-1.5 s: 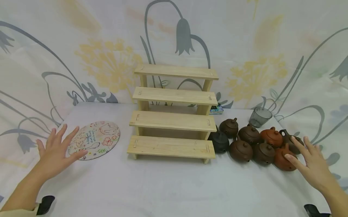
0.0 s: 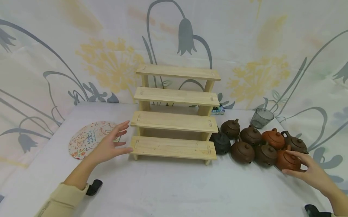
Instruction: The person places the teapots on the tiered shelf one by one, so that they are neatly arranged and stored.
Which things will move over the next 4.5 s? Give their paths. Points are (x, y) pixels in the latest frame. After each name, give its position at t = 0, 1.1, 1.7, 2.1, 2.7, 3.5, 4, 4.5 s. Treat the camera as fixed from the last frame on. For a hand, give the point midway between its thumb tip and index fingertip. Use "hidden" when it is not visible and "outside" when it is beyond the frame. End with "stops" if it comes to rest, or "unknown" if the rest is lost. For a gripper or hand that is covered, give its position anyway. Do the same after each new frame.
round reddish clay teapot: (288, 161) (291, 159) (289, 151) (272, 140) (241, 122) (213, 106) (191, 94) (172, 81)
right hand: (285, 158) (289, 157) (286, 148) (269, 139) (239, 123) (211, 105) (191, 94) (171, 81)

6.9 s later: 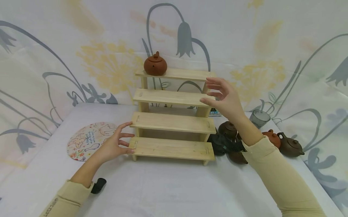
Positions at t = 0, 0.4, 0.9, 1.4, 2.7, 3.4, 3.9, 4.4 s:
tall dark brown clay teapot: hidden hidden (262, 155) (262, 155) (262, 155) (262, 156) (269, 151) (262, 133)
right hand: (205, 89) (218, 98) (238, 111) (253, 123) (262, 149) (261, 149) (268, 143) (260, 126)

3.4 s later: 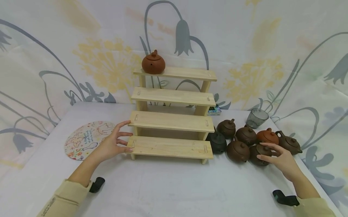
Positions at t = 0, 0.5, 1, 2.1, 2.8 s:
tall dark brown clay teapot: (260, 154) (267, 149) (260, 132) (210, 82) (198, 66)
right hand: (259, 148) (266, 141) (258, 124) (209, 77) (199, 59)

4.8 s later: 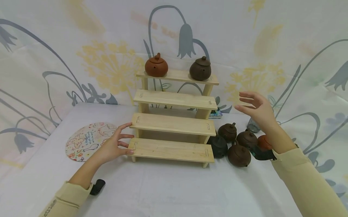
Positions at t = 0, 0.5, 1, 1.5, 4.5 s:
wide dark brown clay teapot: hidden hidden (284, 151) (284, 151) (293, 151)
right hand: (238, 99) (251, 111) (260, 121) (271, 130) (287, 144)

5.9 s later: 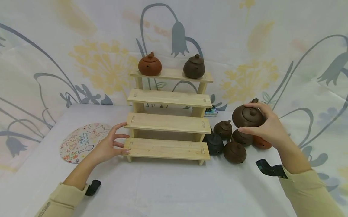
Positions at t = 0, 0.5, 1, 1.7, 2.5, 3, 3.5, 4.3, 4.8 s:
wide dark brown clay teapot: (248, 118) (226, 110) (201, 105) (170, 98) (154, 95) (152, 94) (148, 93) stops
right hand: (242, 116) (220, 111) (196, 106) (165, 99) (150, 92) (155, 93) (153, 93) (185, 104) (208, 115)

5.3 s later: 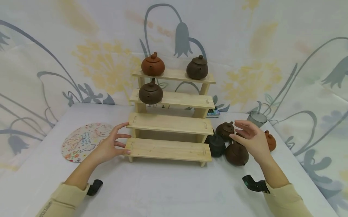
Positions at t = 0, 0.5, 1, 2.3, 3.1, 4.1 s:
squat reddish clay teapot: (270, 141) (270, 141) (270, 141) (265, 140) (272, 141) (254, 127)
right hand: (233, 128) (249, 137) (265, 140) (263, 138) (269, 140) (252, 125)

